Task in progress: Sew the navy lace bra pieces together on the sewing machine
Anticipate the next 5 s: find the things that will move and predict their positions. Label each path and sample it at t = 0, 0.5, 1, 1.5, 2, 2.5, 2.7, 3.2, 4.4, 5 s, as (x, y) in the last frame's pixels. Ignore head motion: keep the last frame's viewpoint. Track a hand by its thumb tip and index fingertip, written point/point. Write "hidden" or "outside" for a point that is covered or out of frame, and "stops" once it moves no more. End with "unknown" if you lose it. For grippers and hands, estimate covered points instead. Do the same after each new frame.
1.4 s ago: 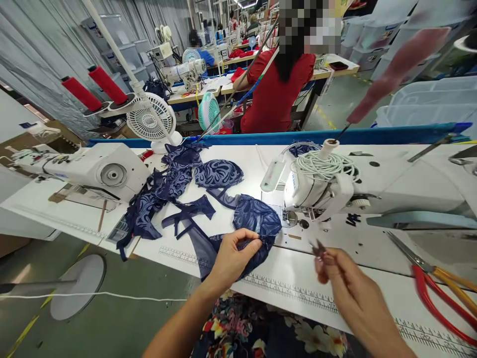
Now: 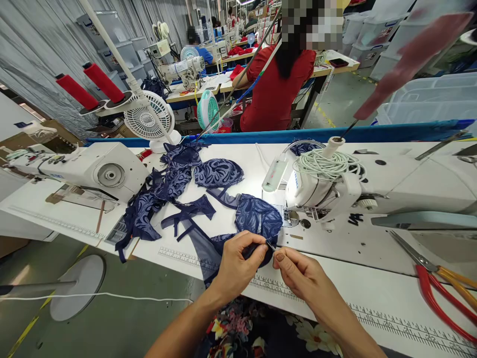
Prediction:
small thread snips: (276, 251) (289, 245) (290, 251) (295, 262) (278, 258) (279, 259) (279, 258) (279, 258) (279, 260) (306, 268)
left hand: (264, 245)/(269, 247) (262, 246)/(265, 250) (270, 249)/(267, 258) (272, 245)/(268, 254) (270, 245)/(269, 254) (270, 246)/(268, 254) (271, 247)/(269, 255) stops
right hand: (277, 250)/(279, 271) (285, 249)/(282, 261) (275, 247)/(278, 258) (302, 260)/(288, 270) (285, 266)/(280, 280) (286, 263)/(281, 282) (285, 262)/(281, 282) (284, 262)/(280, 281) (286, 259)/(280, 284) (283, 259)/(287, 263)

